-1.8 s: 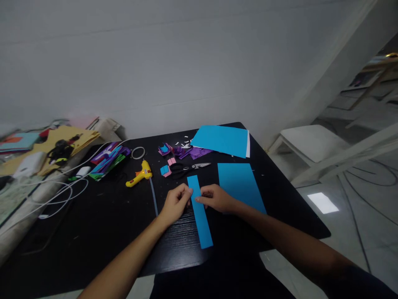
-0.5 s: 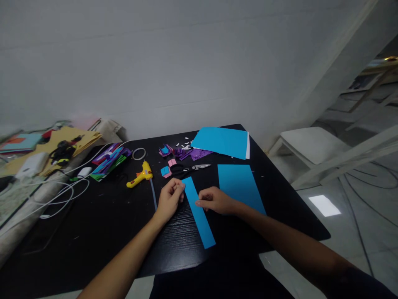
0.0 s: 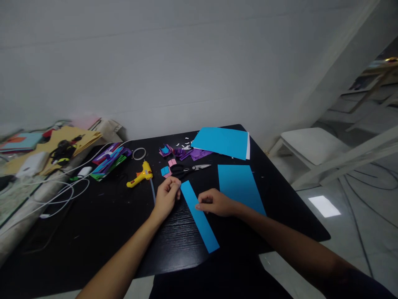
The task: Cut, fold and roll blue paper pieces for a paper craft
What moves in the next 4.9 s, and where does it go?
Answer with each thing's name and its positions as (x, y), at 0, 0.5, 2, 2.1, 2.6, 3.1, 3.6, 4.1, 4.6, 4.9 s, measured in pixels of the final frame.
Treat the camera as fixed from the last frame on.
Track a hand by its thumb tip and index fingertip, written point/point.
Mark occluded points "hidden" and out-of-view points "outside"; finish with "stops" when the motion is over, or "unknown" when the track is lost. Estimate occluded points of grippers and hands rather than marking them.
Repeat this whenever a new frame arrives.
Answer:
folded blue paper strip: (198, 215) (199, 218) (203, 196) (204, 192) (213, 181) (209, 190) (198, 205) stops
left hand: (181, 180)/(180, 186) (188, 183)/(184, 193) (198, 201)/(194, 204) (197, 202)/(194, 205) (194, 206)/(194, 208) (195, 197)/(191, 204) (197, 198)/(193, 203) stops
right hand: (195, 208)/(202, 211) (194, 208)/(201, 210) (205, 177)/(211, 186) (208, 173)/(214, 183) (217, 164)/(224, 174) (212, 169)/(219, 179) (198, 186)/(203, 193) (195, 196)/(201, 201) stops

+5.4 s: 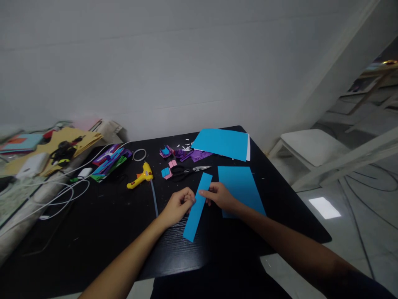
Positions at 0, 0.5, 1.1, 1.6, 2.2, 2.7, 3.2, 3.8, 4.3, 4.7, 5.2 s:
folded blue paper strip: (198, 205) (198, 205) (198, 208) (201, 196) (214, 179) (212, 182) (205, 192) (203, 198) (199, 191) (200, 192) (199, 199)
right hand: (196, 193)/(203, 198) (196, 193)/(202, 198) (195, 198)/(201, 200) (200, 185)/(206, 192) (215, 167)/(222, 176) (212, 169)/(219, 179) (204, 180)/(208, 183) (198, 192)/(199, 190) (195, 207)/(195, 194) (195, 208)/(195, 195) (196, 217)/(190, 196)

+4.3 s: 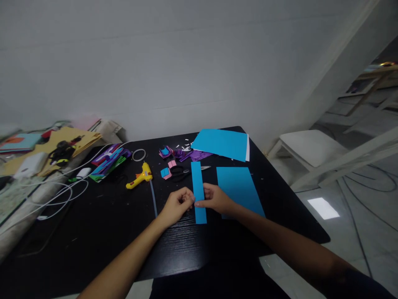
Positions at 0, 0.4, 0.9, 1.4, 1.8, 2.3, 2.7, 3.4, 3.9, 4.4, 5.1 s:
folded blue paper strip: (198, 192) (200, 193) (198, 199) (198, 207) stops
left hand: (197, 198)/(193, 201) (198, 200)/(195, 202) (195, 196)/(191, 199) (184, 187)/(182, 191) (182, 185)/(179, 189) (180, 185)/(178, 189) (174, 179)/(174, 183) (191, 189)/(188, 177) (191, 190)/(188, 183) (189, 188)/(187, 190) (187, 187)/(184, 196)
right hand: (195, 207)/(194, 194) (195, 209)/(195, 195) (196, 218)/(190, 197) (199, 230)/(189, 208) (201, 232)/(188, 210) (201, 232)/(189, 212) (201, 235)/(191, 215) (194, 211)/(189, 188) (195, 209)/(187, 189) (195, 209)/(187, 192) (194, 208)/(187, 197)

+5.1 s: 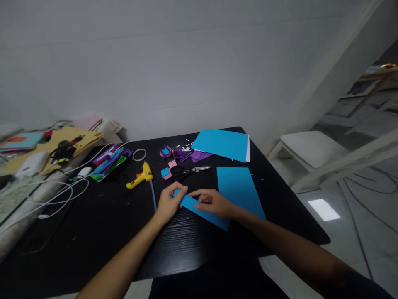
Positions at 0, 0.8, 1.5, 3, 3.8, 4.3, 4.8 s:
folded blue paper strip: (200, 209) (200, 209) (201, 216) (209, 215) (199, 200) (204, 204) (202, 201)
left hand: (188, 187)/(185, 196) (188, 187)/(184, 196) (188, 189)/(186, 200) (196, 196)/(191, 188) (191, 192)/(186, 178) (199, 200)/(196, 204) (197, 198)/(190, 203)
right hand: (195, 208)/(187, 197) (194, 209)/(188, 198) (195, 220)/(189, 205) (194, 212)/(196, 196) (195, 214)/(192, 199) (194, 207)/(191, 207) (194, 206)/(192, 207)

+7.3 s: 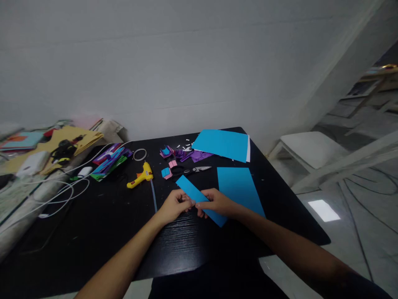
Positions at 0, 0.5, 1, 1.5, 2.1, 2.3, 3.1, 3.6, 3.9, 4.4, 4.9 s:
left hand: (196, 203)/(191, 204) (185, 189)/(180, 193) (196, 202)/(191, 204) (189, 194)/(183, 197) (186, 190)/(183, 195) (193, 199)/(190, 200) (197, 203)/(195, 204) (196, 203)/(192, 205) (195, 203)/(191, 205) (195, 202)/(191, 204) (195, 194)/(192, 195)
right hand: (194, 207)/(194, 208) (194, 207)/(197, 208) (194, 207)/(194, 207) (195, 206)/(197, 207) (195, 206)/(198, 207) (195, 206)/(196, 206) (194, 206)/(195, 206) (194, 206)/(195, 207) (194, 207)/(195, 206) (197, 187)/(195, 202) (196, 191)/(196, 200)

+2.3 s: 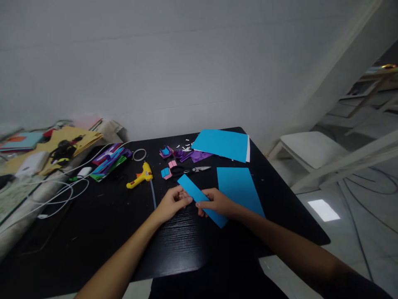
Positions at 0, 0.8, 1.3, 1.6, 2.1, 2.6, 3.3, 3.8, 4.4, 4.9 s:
folded blue paper strip: (201, 200) (201, 200) (201, 200) (200, 201) (201, 200) (200, 200) (197, 205) (193, 210) (188, 211) (188, 213)
left hand: (193, 199)/(190, 200) (197, 203)/(195, 204) (196, 204)/(192, 205) (195, 204)/(191, 205) (195, 202)/(191, 204) (195, 194)/(192, 195) (193, 192)/(196, 190) (196, 196)/(200, 193) (198, 200)/(199, 201) (199, 202)/(201, 208)
right hand: (195, 206)/(196, 207) (194, 206)/(195, 206) (194, 207)/(195, 207) (194, 207)/(195, 207) (197, 187)/(195, 202) (196, 192)/(196, 200) (194, 200)/(198, 204) (193, 204)/(199, 202) (198, 191)/(201, 192) (198, 191)/(203, 196)

